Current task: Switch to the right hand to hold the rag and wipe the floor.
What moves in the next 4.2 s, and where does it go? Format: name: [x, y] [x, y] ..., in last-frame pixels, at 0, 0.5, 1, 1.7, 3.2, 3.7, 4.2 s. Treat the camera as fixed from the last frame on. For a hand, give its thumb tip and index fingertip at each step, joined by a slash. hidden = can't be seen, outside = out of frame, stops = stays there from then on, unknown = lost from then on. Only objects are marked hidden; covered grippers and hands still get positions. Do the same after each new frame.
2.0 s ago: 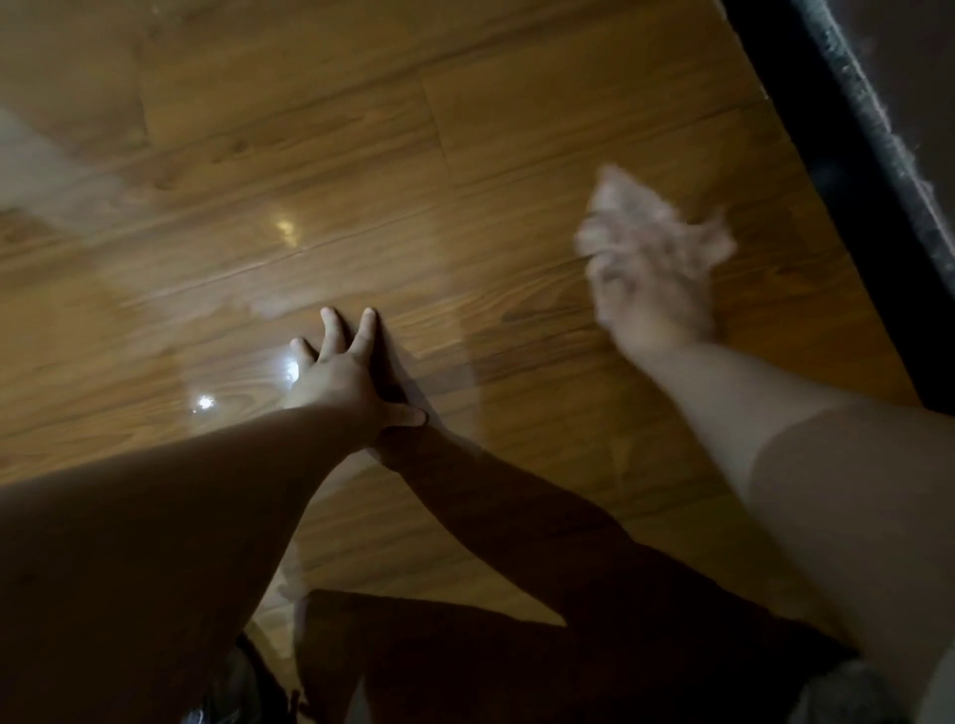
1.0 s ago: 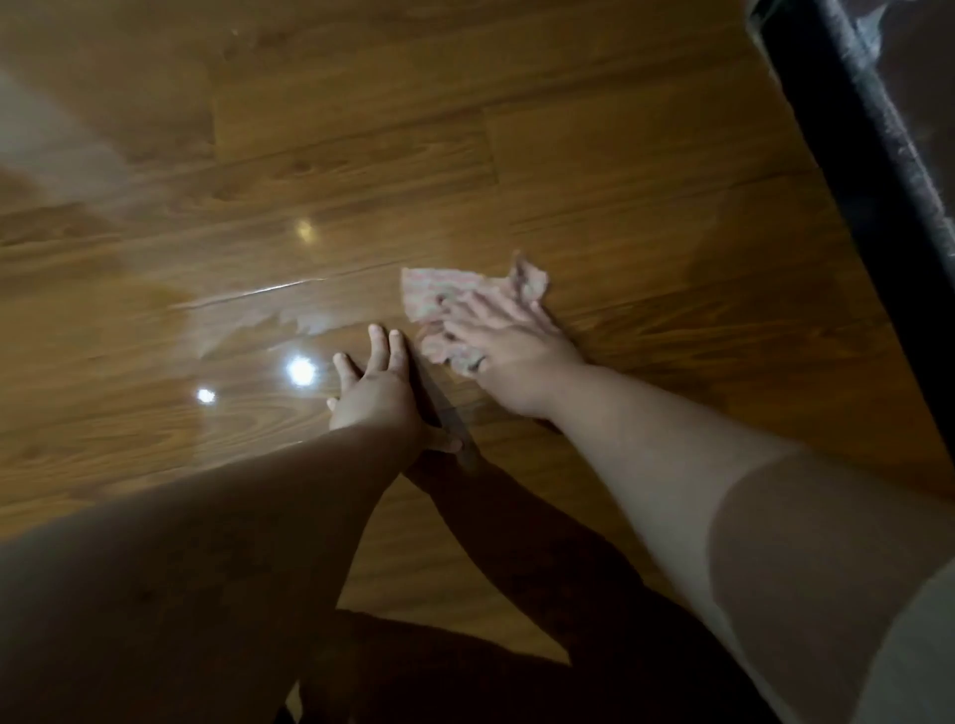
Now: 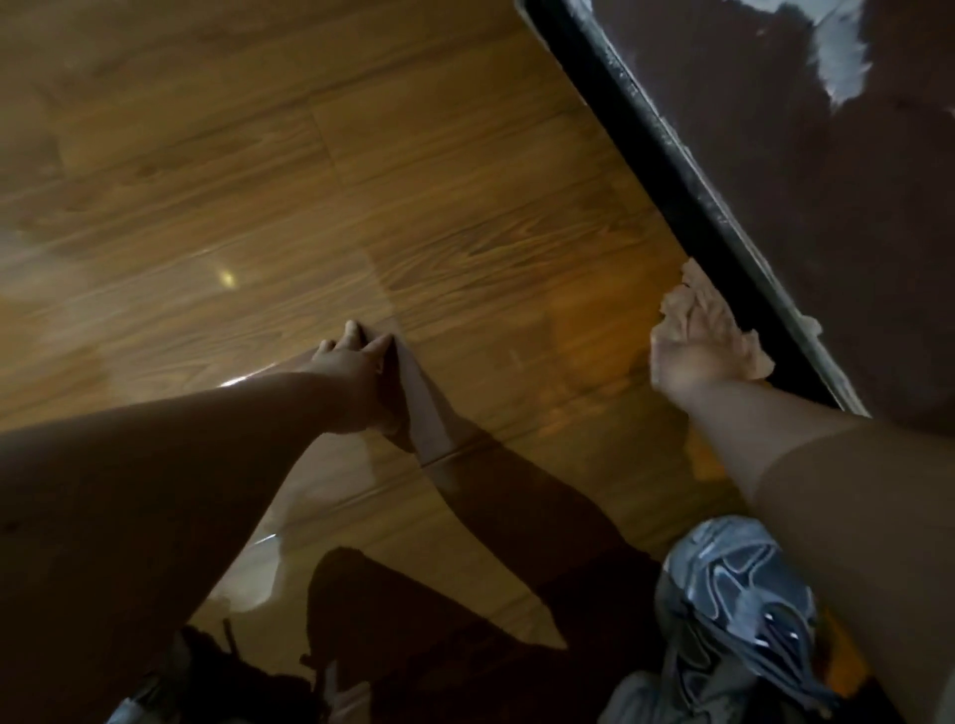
pink striped rag: [704, 321] [641, 308] [511, 237] [570, 157] [563, 185] [634, 211] [699, 329]
left hand: [397, 419]/[389, 324] [434, 344]/[413, 249] [432, 320]/[382, 221] [428, 322]/[376, 212] [424, 315]/[370, 211] [429, 349]/[390, 244] [429, 399]/[385, 293]
right hand: [670, 332]/[700, 295] [617, 339]/[626, 293] [511, 271]/[493, 236] [549, 186]/[556, 152] [532, 214]/[545, 167] [605, 237]/[632, 203] [639, 330]/[703, 318]

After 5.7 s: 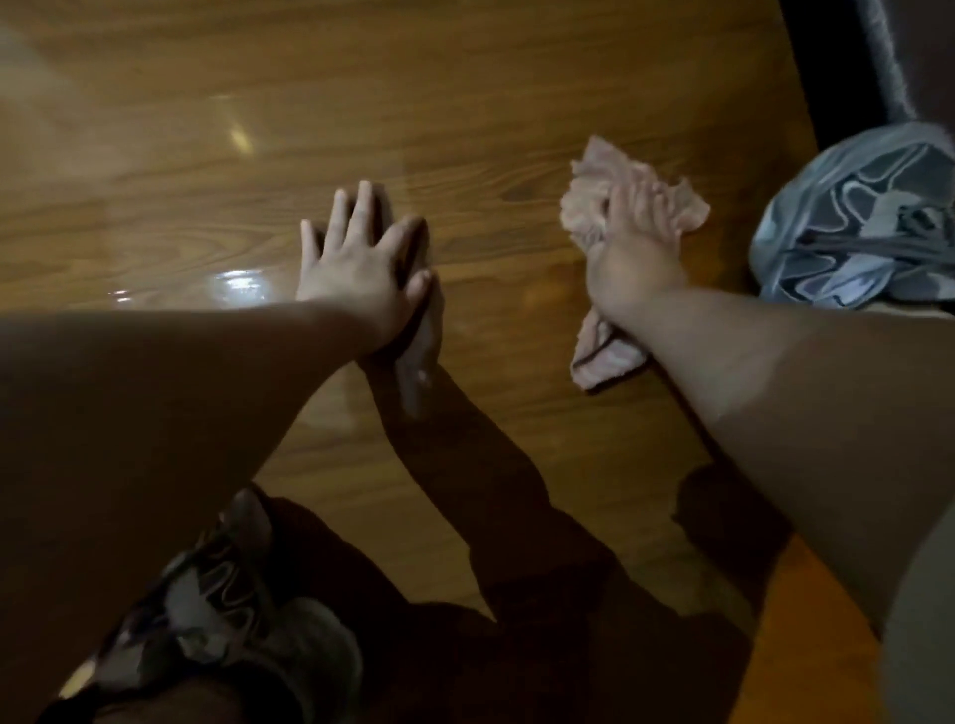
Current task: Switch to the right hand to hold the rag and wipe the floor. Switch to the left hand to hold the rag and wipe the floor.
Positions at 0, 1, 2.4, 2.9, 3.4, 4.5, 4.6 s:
pink striped rag: [624, 239] [709, 44] outside outside [471, 38] [426, 102] [420, 93]
left hand: [423, 263]/[407, 206] [483, 105]/[456, 47] [485, 50]/outside [480, 51]/outside [347, 98]/[318, 51] [326, 147]/[297, 82] [370, 141]/[320, 50]
right hand: [600, 234]/[631, 176] [685, 14]/outside outside outside [462, 64]/[421, 26] [394, 138]/[366, 103] [401, 98]/[374, 70]

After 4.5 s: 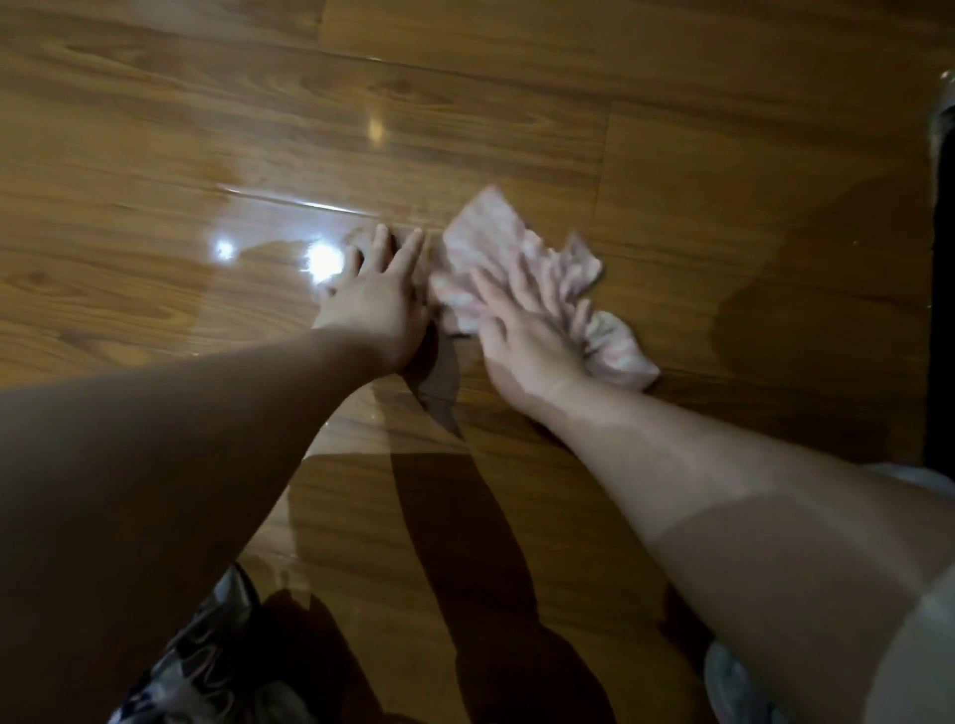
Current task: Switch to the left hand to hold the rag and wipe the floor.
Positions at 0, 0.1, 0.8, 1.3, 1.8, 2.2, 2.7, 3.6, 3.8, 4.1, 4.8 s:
pink striped rag: [530, 284] [526, 282] [562, 281] [586, 279] [745, 164] [524, 107] [401, 232] [378, 215] [395, 208] [204, 237] [259, 308]
left hand: [420, 294]/[418, 224] [462, 307]/[448, 214] unknown
right hand: [485, 311]/[474, 262] [503, 294]/[491, 243] [777, 259]/[797, 226] [616, 261]/[627, 217] [678, 163]/[712, 140] [508, 148]/[492, 108] [372, 299]/[344, 253] [527, 258]/[548, 206] [533, 257]/[556, 207] [531, 258]/[552, 207] [444, 308]/[461, 271]

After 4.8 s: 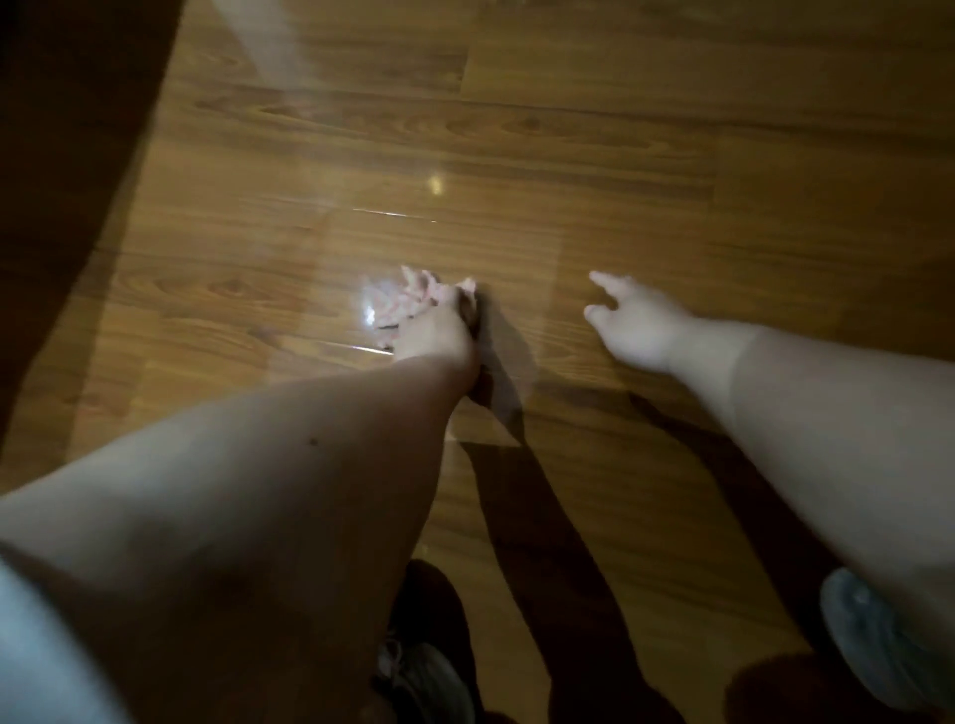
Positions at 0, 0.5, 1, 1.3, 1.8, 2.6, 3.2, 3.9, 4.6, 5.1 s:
pink striped rag: [419, 303] [506, 272] [510, 245] [471, 235] [491, 131] [389, 135] [318, 180] [352, 232] [383, 287] [358, 235]
left hand: [453, 339]/[452, 295] [417, 233]/[437, 258] [396, 309]/[372, 272] [362, 294]/[330, 256] [332, 241]/[296, 199] [277, 278]/[247, 253] [267, 305]/[215, 280] [269, 348]/[240, 300] [317, 387]/[309, 338] [246, 362]/[220, 317]
right hand: [585, 300]/[591, 272] [519, 254]/[501, 238] [500, 271]/[491, 234] [437, 259]/[434, 223] [456, 150]/[456, 122] [387, 162]/[369, 129] [318, 205]/[288, 190] [346, 275]/[323, 226] [371, 327]/[357, 304] [355, 272]/[334, 226]

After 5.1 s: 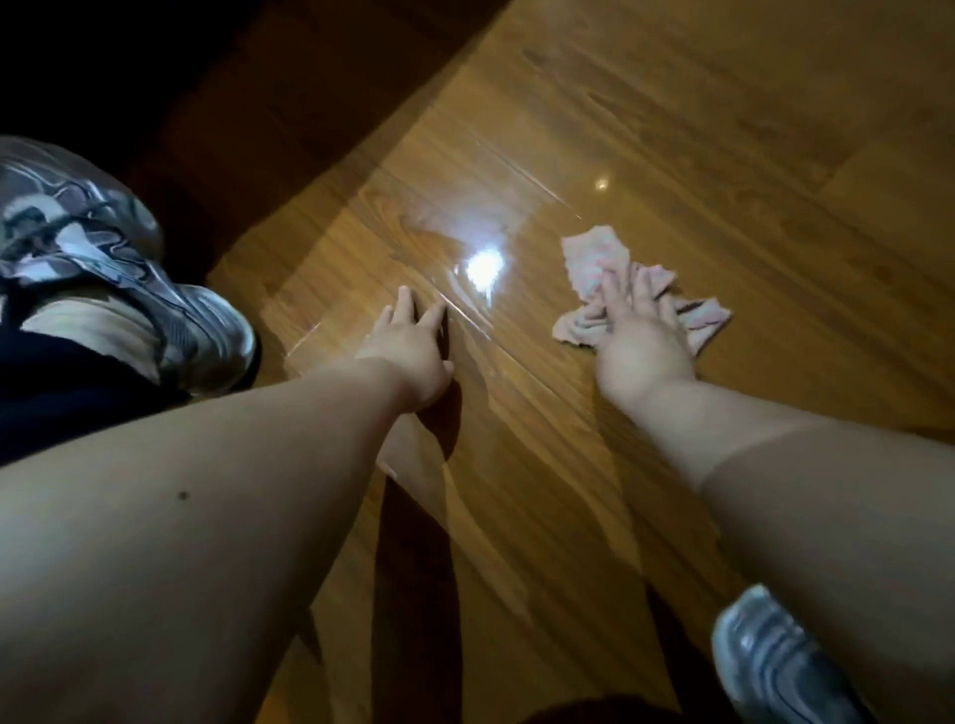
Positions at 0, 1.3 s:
pink striped rag: [630, 299] [466, 233]
left hand: [447, 360]/[442, 298] [402, 205]/[409, 138]
right hand: [603, 333]/[607, 273] [463, 264]/[430, 216]

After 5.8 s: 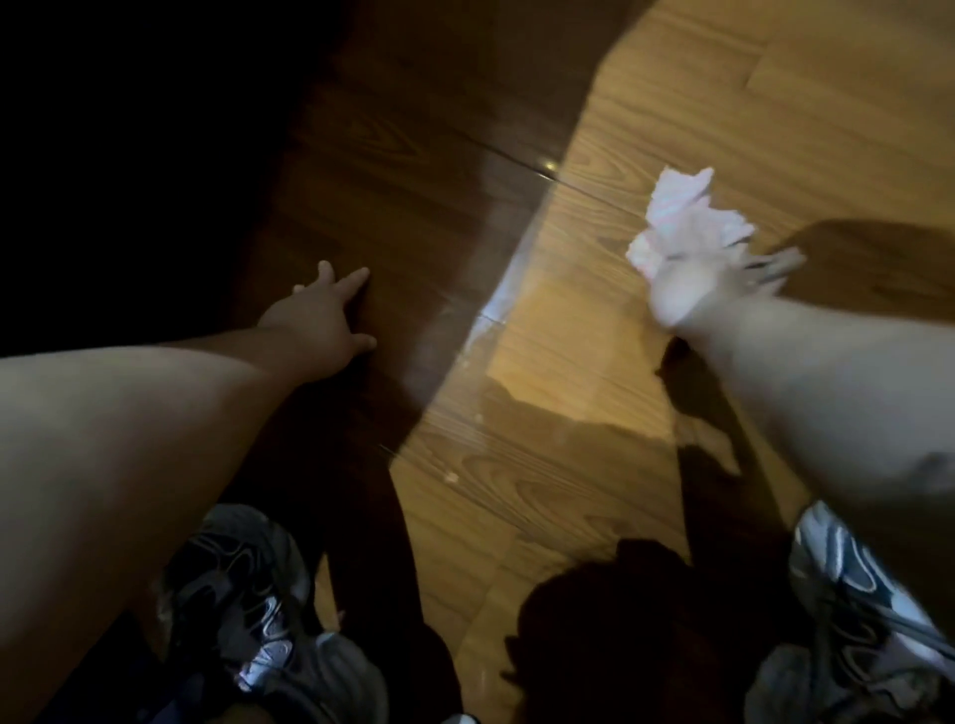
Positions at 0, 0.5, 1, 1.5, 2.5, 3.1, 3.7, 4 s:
pink striped rag: hidden hidden [435, 342] [379, 300] [378, 224] [485, 196] [581, 177] [343, 106]
left hand: [371, 336]/[359, 260] [339, 349]/[363, 266] [337, 312]/[328, 258] [409, 339]/[400, 297] [415, 267]/[410, 218] [521, 230]/[521, 183] [598, 209]/[612, 168] [370, 113]/[336, 64]

